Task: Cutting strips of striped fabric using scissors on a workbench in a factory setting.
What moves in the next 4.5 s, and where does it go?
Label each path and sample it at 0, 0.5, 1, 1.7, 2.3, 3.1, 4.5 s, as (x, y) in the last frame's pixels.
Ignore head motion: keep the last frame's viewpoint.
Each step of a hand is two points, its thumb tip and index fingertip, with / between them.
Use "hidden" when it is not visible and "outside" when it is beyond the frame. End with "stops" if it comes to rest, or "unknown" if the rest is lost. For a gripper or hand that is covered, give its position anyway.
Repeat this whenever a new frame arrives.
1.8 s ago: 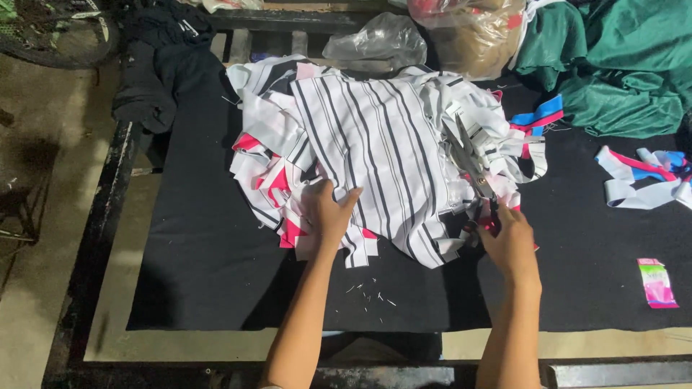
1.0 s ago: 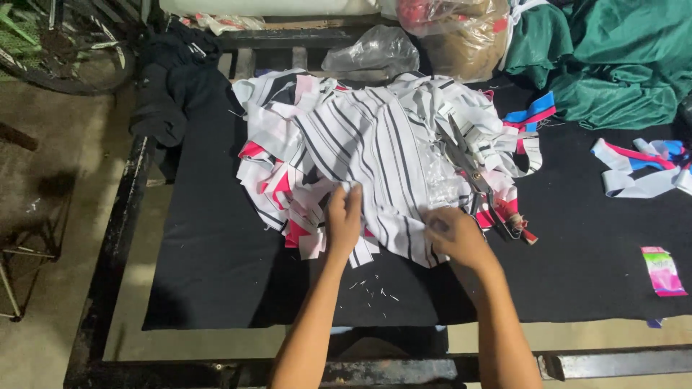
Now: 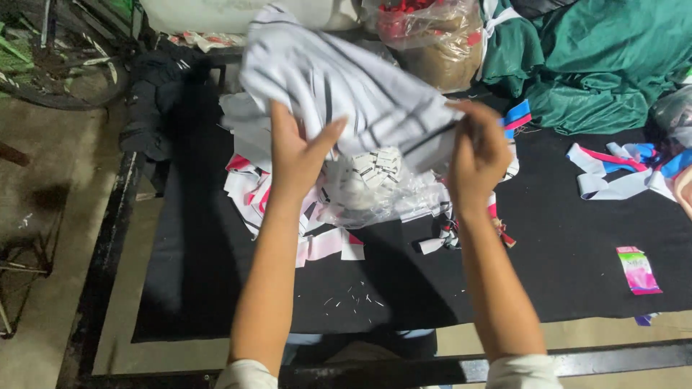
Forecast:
white fabric panel with black stripes: (346, 92) (327, 169) (332, 182) (338, 181) (350, 194) (366, 208) (379, 200)
left hand: (341, 118)/(298, 79) (332, 206)/(320, 200) (306, 196)/(305, 211) (322, 199)/(296, 180) (317, 198)/(296, 186) (329, 201)/(322, 203) (338, 168)/(335, 143)
right hand: (466, 124)/(456, 108) (416, 212)/(405, 205) (397, 217)/(400, 216) (395, 226)/(395, 206) (394, 220)/(407, 197) (403, 227)/(402, 213) (441, 157)/(439, 158)

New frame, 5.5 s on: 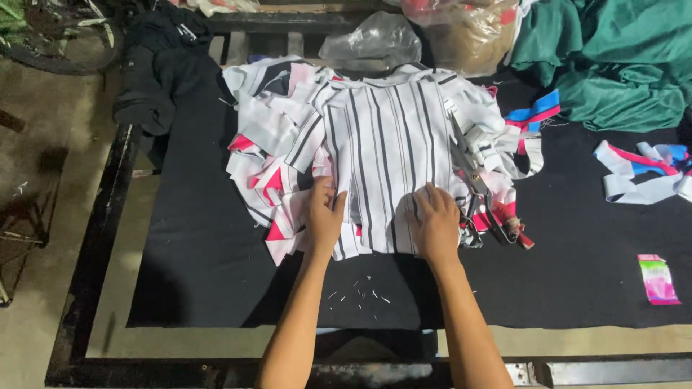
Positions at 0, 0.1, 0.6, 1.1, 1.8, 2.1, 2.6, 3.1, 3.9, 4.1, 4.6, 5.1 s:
large tailor's scissors: (476, 178) (476, 178) (476, 178) (475, 179) (477, 179) (477, 180) (476, 180) (475, 180) (472, 181) (472, 181) (471, 186) (490, 167)
left hand: (345, 192)/(333, 181) (346, 192)/(333, 182) (340, 189)/(332, 179) (344, 196)/(334, 188) (348, 112)/(330, 90) (341, 176)/(326, 167) (341, 182)/(324, 171) (344, 180)/(326, 166) (343, 181)/(334, 161) (344, 175)/(328, 162) (349, 179)/(335, 177) (340, 174)/(337, 174)
right hand: (409, 214)/(415, 194) (410, 214)/(415, 198) (460, 203)/(469, 192) (467, 219)/(487, 199) (465, 215)/(487, 197) (480, 224)/(489, 198) (475, 232)/(497, 201) (470, 230)/(493, 204) (469, 226)/(482, 200) (470, 228)/(482, 204) (466, 235)/(475, 215) (479, 219)/(500, 195)

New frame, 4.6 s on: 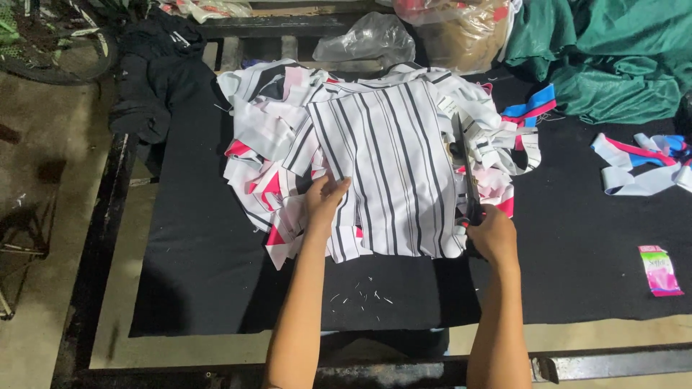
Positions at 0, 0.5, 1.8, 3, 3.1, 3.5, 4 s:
large tailor's scissors: (470, 182) (489, 162) (379, 249) (365, 215) (362, 214) (359, 206) (360, 205)
left hand: (348, 179)/(334, 178) (339, 175)/(335, 175) (332, 174)/(329, 174) (333, 174)/(335, 179) (333, 174)/(334, 178) (329, 177)/(334, 178) (339, 180)/(342, 179)
right hand: (468, 231)/(475, 210) (479, 215)/(499, 190) (398, 290)/(383, 275) (363, 243)/(362, 239) (360, 257)/(364, 236) (359, 247)/(356, 249) (362, 241)/(359, 249)

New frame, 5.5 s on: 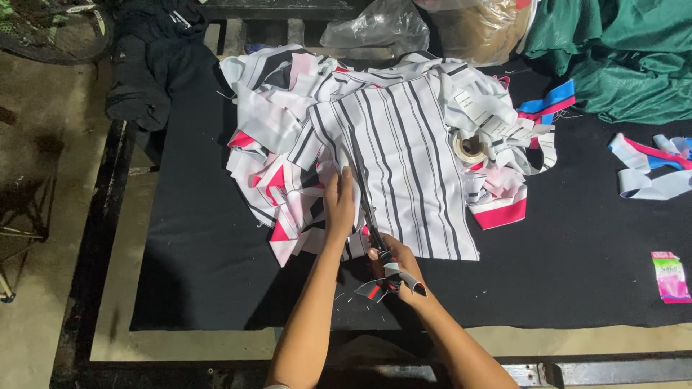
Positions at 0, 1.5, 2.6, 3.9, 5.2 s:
white fabric panel with black stripes: (400, 169) (398, 168) (388, 170) (395, 171) (402, 223)
large tailor's scissors: (365, 205) (369, 207) (488, 157) (492, 177) (492, 177)
left hand: (346, 169)/(350, 168) (345, 173)/(349, 170) (364, 174)/(334, 161) (358, 181)/(355, 185) (367, 210)/(361, 189)
right hand: (366, 250)/(363, 254) (361, 249)/(369, 261) (485, 207)/(502, 182) (455, 210)/(460, 209) (443, 208)/(432, 204)

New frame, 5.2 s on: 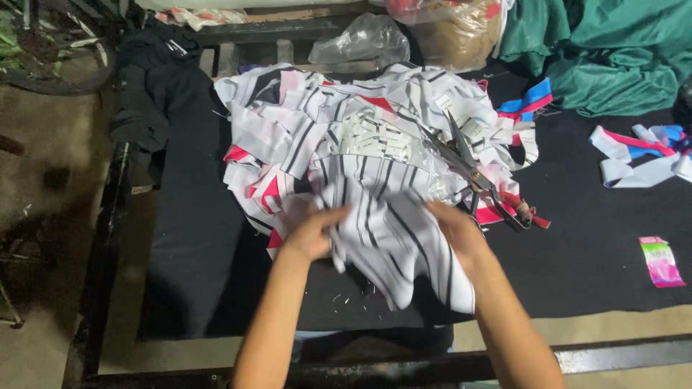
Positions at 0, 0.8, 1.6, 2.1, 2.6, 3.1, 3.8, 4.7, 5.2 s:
white fabric panel with black stripes: (389, 221) (374, 168) (379, 172) (380, 175) (380, 174) (386, 193) (387, 201) (396, 220) (400, 234)
left hand: (354, 210)/(349, 192) (351, 187)/(343, 183) (345, 192)/(335, 188) (342, 192)/(338, 191) (332, 189)/(329, 182) (359, 218)/(352, 223) (340, 194)/(335, 179) (347, 197)/(338, 183) (352, 210)/(347, 202)
right hand: (427, 204)/(417, 202) (427, 190)/(427, 182) (431, 199)/(434, 193) (442, 206)/(441, 206) (446, 206)/(444, 209) (442, 220)/(443, 227) (424, 214)/(423, 206) (423, 213)/(426, 201) (438, 209)/(434, 214)

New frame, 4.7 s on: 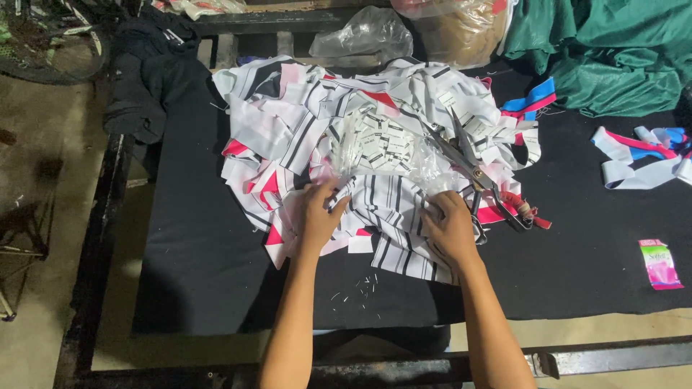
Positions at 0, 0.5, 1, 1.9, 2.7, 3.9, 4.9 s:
white fabric panel with black stripes: (396, 221) (400, 236) (409, 252) (397, 172) (390, 182) (391, 191) (391, 194)
large tailor's scissors: (477, 174) (477, 174) (477, 174) (477, 174) (477, 174) (476, 176) (517, 156)
left hand: (347, 197)/(337, 183) (352, 210)/(347, 202) (344, 252)/(349, 244) (347, 142)/(331, 119) (358, 211)/(358, 208) (341, 188)/(334, 182) (340, 185)/(330, 181)
right hand: (423, 214)/(427, 202) (439, 211)/(435, 217) (480, 267)/(465, 262) (430, 132)/(447, 97) (408, 232)/(404, 225) (472, 229)/(499, 189) (475, 203)/(534, 173)

